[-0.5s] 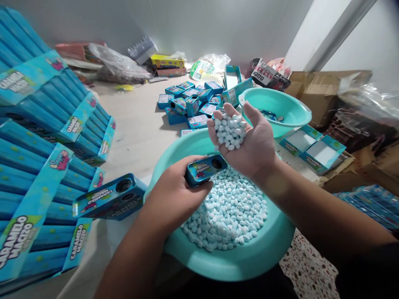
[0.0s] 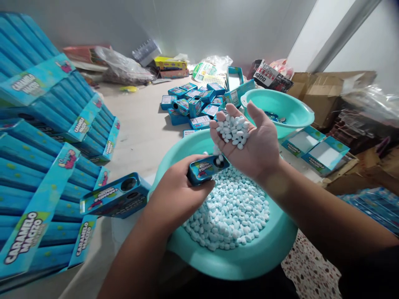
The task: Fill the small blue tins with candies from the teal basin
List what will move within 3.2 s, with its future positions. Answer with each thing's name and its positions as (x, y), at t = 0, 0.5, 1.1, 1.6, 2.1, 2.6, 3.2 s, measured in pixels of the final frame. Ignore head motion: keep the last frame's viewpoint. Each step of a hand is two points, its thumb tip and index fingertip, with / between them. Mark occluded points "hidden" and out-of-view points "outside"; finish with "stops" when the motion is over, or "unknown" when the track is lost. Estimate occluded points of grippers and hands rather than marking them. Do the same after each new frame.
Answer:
small blue candy tin: (208, 169) (208, 169) (207, 168) (205, 167) (203, 167) (202, 165) (198, 164)
handful of pale blue candies: (234, 130) (233, 131) (227, 140) (221, 149) hidden hidden hidden
left hand: (215, 181)/(213, 160) (214, 181)/(213, 160) (215, 180)/(214, 160) (214, 178)/(211, 158) (213, 178)/(209, 157) (214, 176)/(208, 155) (212, 175)/(205, 153)
right hand: (247, 103)/(227, 104) (248, 104)/(226, 102) (250, 91)/(210, 106) (256, 83)/(205, 108) (261, 85)/(208, 111) (246, 91)/(195, 121) (259, 96)/(195, 128)

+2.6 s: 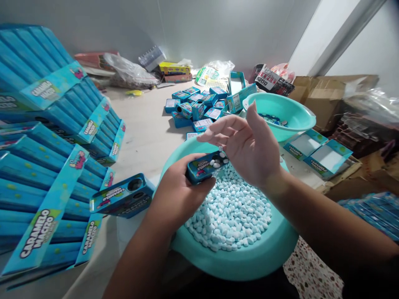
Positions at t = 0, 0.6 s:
right hand: (250, 98)/(201, 124) (262, 102)/(201, 131)

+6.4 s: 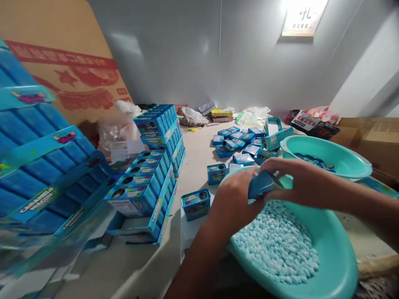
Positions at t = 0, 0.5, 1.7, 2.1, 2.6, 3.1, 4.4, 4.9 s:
small blue candy tin: (262, 184) (253, 184) (249, 182) (247, 178) (259, 199) (259, 196) (261, 198) (260, 193)
handful of pale blue candies: hidden hidden hidden (253, 209) (291, 176) (284, 182) (273, 190) (272, 186)
left hand: (264, 201)/(256, 175) (260, 199)/(249, 189) (249, 192)/(244, 185) (249, 184)/(245, 174) (258, 207)/(260, 199) (260, 206)/(263, 198) (262, 208)/(266, 195) (267, 205)/(265, 186)
right hand: (262, 186)/(258, 168) (253, 253)/(244, 221) (242, 208)/(229, 215) (247, 190)/(241, 190) (298, 160)/(292, 160) (289, 157)/(286, 168) (296, 157)/(277, 176) (298, 158)/(286, 181)

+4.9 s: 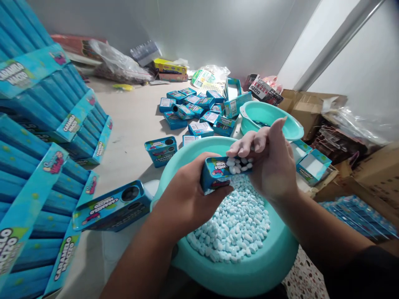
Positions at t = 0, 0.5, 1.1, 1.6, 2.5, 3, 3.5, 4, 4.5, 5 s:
small blue candy tin: (221, 172) (221, 170) (219, 168) (217, 164) (204, 155) (202, 152) (206, 153) (195, 152) (217, 172) (218, 172)
handful of pale blue candies: hidden hidden hidden hidden hidden hidden hidden (216, 171) (250, 138) (246, 141)
left hand: (230, 186)/(228, 163) (222, 180)/(222, 159) (223, 179)/(219, 160) (219, 174)/(215, 156) (212, 162)/(199, 144) (208, 162)/(196, 141) (209, 163)/(200, 144) (209, 159)/(188, 140) (221, 180)/(219, 166) (220, 183)/(221, 169)
right hand: (282, 114)/(256, 154) (291, 119)/(254, 159) (279, 132)/(249, 160) (245, 139)/(229, 145) (236, 147)/(228, 140) (200, 255)/(183, 215) unknown

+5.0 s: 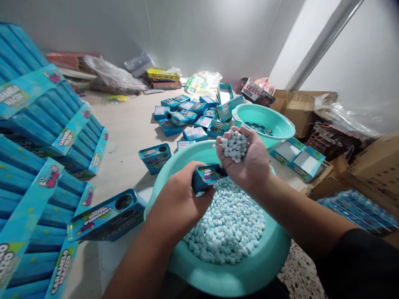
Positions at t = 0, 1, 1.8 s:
handful of pale blue candies: (234, 145) (224, 160) hidden
left hand: (211, 187)/(211, 174) (210, 189)/(212, 175) (206, 180)/(202, 166)
right hand: (240, 126)/(234, 131) (247, 115)/(230, 139) (210, 144)/(207, 151)

